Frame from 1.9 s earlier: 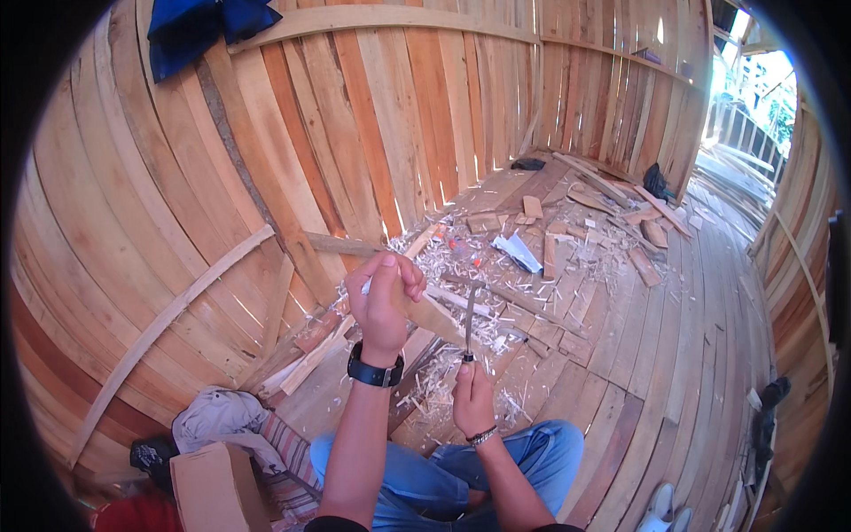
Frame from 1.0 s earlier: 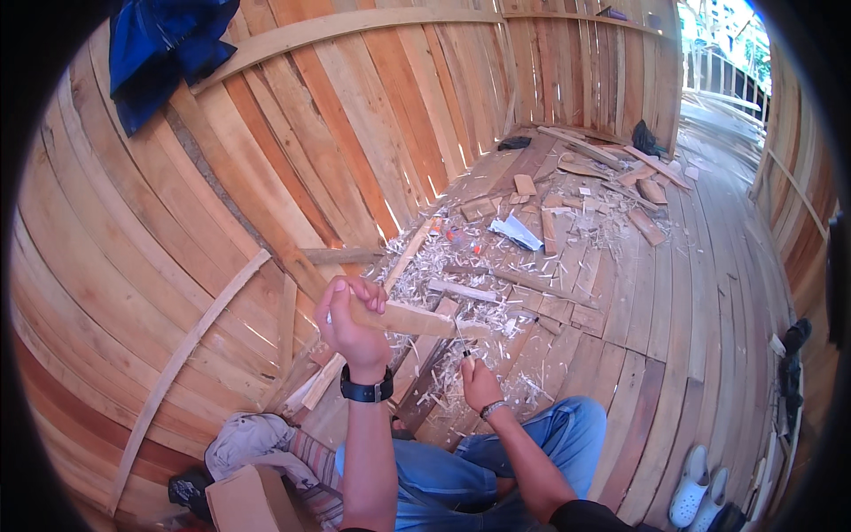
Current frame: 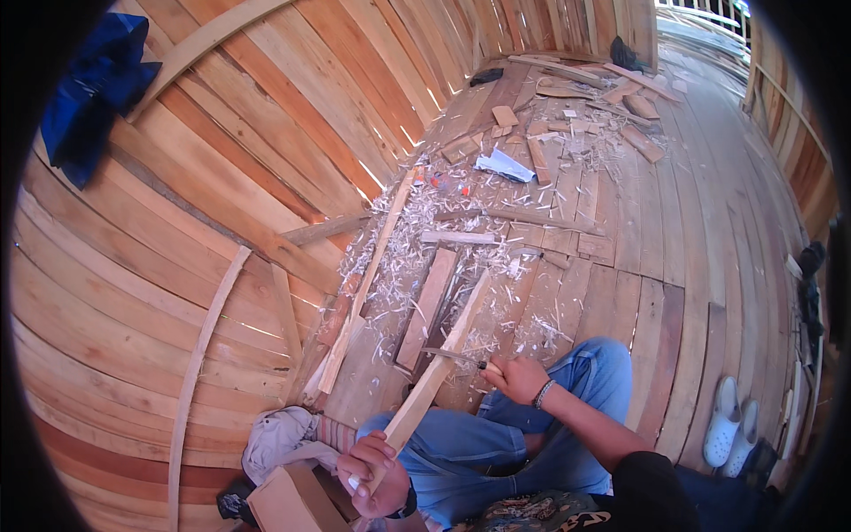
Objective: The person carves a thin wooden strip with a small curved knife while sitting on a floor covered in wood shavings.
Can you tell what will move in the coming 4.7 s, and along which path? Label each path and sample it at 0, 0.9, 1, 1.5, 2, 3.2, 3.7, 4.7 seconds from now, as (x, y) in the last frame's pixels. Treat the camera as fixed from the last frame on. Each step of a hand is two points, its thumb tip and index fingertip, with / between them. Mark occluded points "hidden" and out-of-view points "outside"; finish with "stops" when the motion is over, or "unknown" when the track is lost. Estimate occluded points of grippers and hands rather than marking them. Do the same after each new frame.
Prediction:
small curved knife: (463, 359) (471, 354) (469, 357) (458, 369) (451, 386) (458, 371) stops
left hand: (363, 487)/(371, 477) (389, 494)/(393, 490) (389, 491)/(393, 488) (369, 488)/(378, 486) (377, 487)/(384, 484) (374, 485)/(378, 481) (381, 489)/(384, 483) (397, 489)/(398, 484)
right hand: (485, 373)/(497, 371) (491, 368)/(506, 366) (488, 374)/(503, 371) (477, 386)/(491, 384) (473, 391)/(488, 388) (475, 384)/(489, 381) (478, 384)/(493, 387) (482, 377)/(499, 378)

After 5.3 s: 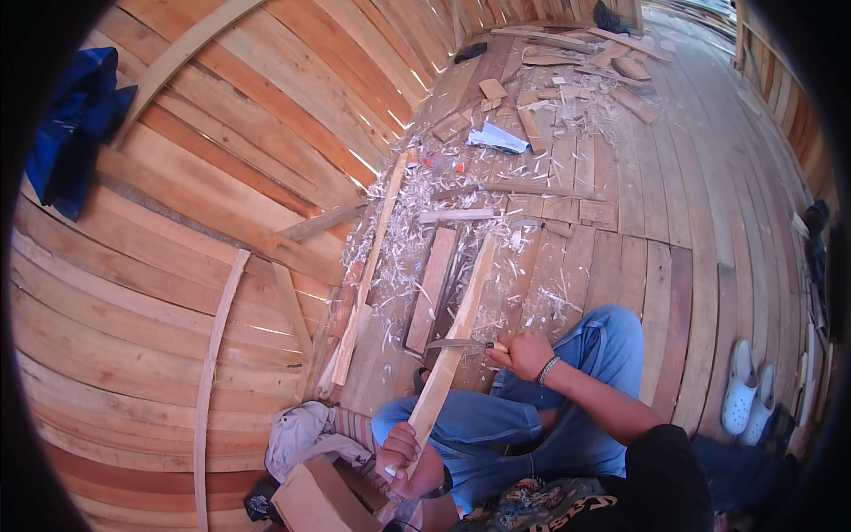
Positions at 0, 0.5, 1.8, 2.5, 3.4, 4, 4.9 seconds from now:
thin carved wooden strip: (444, 368) (441, 368) (458, 368) (455, 361) (453, 368) (472, 378) (447, 374)
small curved knife: (471, 344) (467, 341) (480, 350) (491, 335) (492, 319) (525, 334) (518, 306)
left hand: (401, 471)/(404, 468) (402, 471)/(405, 467) (436, 482)/(434, 472) (434, 493)/(434, 476) (436, 500)/(438, 483) (498, 496)/(505, 487) (465, 497)/(475, 487)
right hand: (486, 357)/(506, 356) (484, 357)/(502, 355) (503, 344)/(518, 350) (504, 342)/(519, 344) (502, 342)/(519, 344) (533, 340)/(547, 343) (525, 320)/(539, 324)

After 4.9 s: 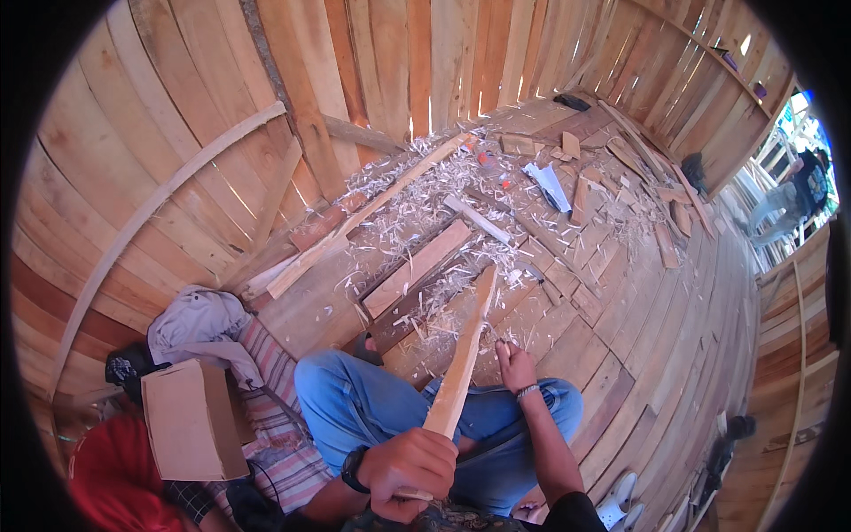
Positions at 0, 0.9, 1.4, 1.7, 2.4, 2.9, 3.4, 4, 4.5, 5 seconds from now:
thin carved wooden strip: (459, 372) (439, 352) (431, 353) (427, 356) (428, 360) (434, 361) (436, 356) (476, 367) (471, 375) (454, 370)
small curved knife: (495, 335) (468, 339) (457, 340) (461, 325) (448, 330) (442, 326) (441, 326) (477, 336) (514, 333) (489, 355)
left hand: (422, 502)/(434, 495) (376, 467)/(387, 458) (354, 462)/(366, 453) (335, 455)/(347, 449) (328, 455)/(336, 447) (336, 460)/(340, 451) (338, 463)/(341, 452) (404, 505)/(419, 496) (420, 521)/(433, 516) (406, 515)/(432, 491)
right hand: (496, 351)/(501, 360) (478, 352)/(486, 356) (468, 351)/(478, 354) (468, 344)/(480, 349) (462, 347)/(475, 352) (465, 336)/(474, 342) (469, 336)/(476, 346) (483, 349)/(487, 360) (509, 354)/(493, 371) (456, 378)/(457, 379)

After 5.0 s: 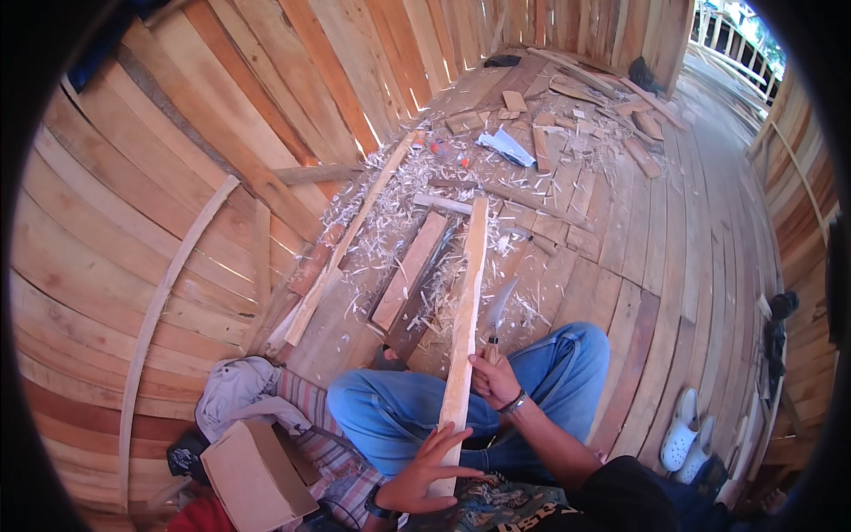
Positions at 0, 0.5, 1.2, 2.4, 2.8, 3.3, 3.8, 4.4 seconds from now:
thin carved wooden strip: (463, 348) (473, 256) (496, 249) (483, 276) (471, 316) (451, 348) (440, 354) (447, 228)
small curved knife: (495, 323) (513, 274) (531, 252) (502, 274) (496, 281) (487, 300) (479, 314) (482, 246)
left hand: (459, 497)/(476, 468) (469, 442)/(471, 424) (460, 467)/(466, 455) (477, 446)/(457, 403) (470, 459)/(453, 401) (380, 429)/(420, 396) (363, 452)/(399, 403) (453, 414)/(429, 368)
right hand: (471, 356)/(474, 357) (487, 312)/(477, 311) (502, 298)/(487, 273) (482, 313)/(475, 297) (477, 313)/(472, 311) (459, 336)/(468, 333) (455, 338)/(461, 340) (464, 316)/(459, 278)

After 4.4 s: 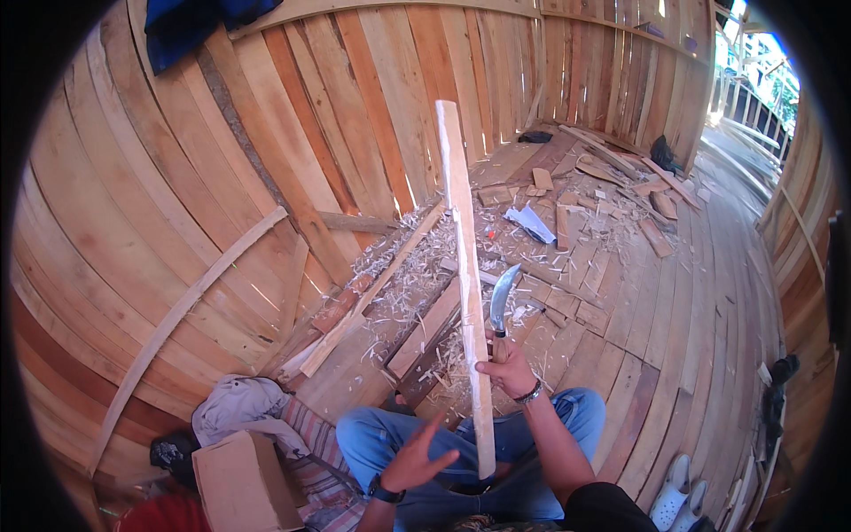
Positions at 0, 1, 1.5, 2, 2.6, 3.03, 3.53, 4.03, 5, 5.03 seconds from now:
thin carved wooden strip: (471, 293) (383, 374) (403, 389) (421, 387) (436, 385) (437, 381) (439, 380) (433, 374) (430, 377) (426, 379)
small curved knife: (499, 311) (478, 342) (435, 389) (453, 383) (467, 375) (466, 370) (471, 372) (464, 371) (459, 367) (448, 372)
left hand: (454, 455)/(438, 412) (289, 411)/(303, 402) (302, 453)/(325, 437) (337, 446)/(356, 447) (363, 439)/(372, 442) (360, 430)/(369, 435) (352, 429)/(361, 433) (342, 425)/(353, 428) (326, 428)/(342, 435) (325, 427)/(341, 434)
right hand: (476, 369)/(476, 337) (477, 355)/(484, 359) (449, 405)/(456, 406) (468, 397)/(474, 400) (478, 389)/(485, 393) (472, 388)/(482, 393) (474, 390)/(483, 394) (468, 391)/(479, 394) stops

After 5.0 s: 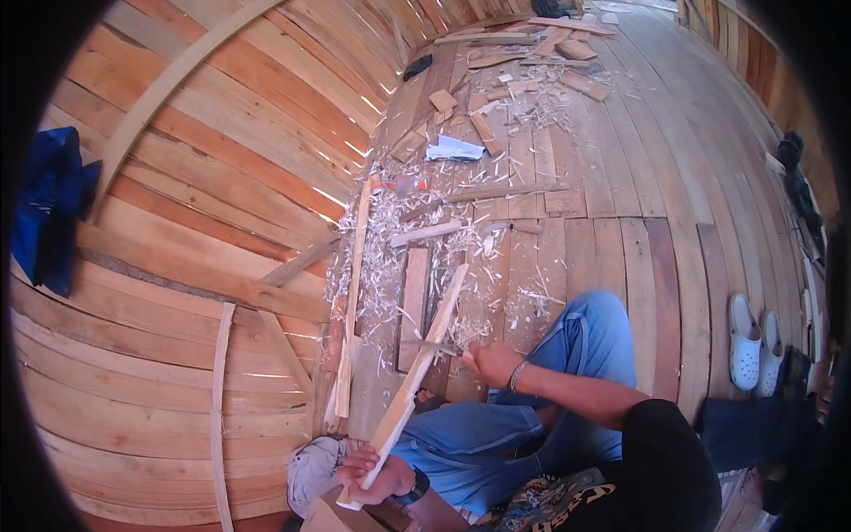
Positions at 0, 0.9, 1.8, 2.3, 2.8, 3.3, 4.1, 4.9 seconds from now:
thin carved wooden strip: (411, 382) (423, 373) (422, 382) (424, 378) (416, 383) (389, 368) (385, 363) (395, 352)
small curved knife: (445, 350) (475, 328) (460, 350) (470, 340) (473, 338) (468, 323) (442, 328) (440, 328)
left hand: (344, 475)/(363, 472) (357, 471)/(370, 467) (361, 477)/(373, 471) (365, 475)/(376, 469) (360, 467)/(374, 461) (338, 412)/(357, 411) (310, 415)/(338, 414) (300, 417)/(328, 413)
right hand: (466, 359)/(481, 353) (476, 346)/(492, 340) (480, 348)/(495, 347) (480, 355)/(496, 351) (482, 355)/(496, 349) (476, 345)/(486, 339) (463, 347)/(473, 341) (463, 348)/(477, 341)

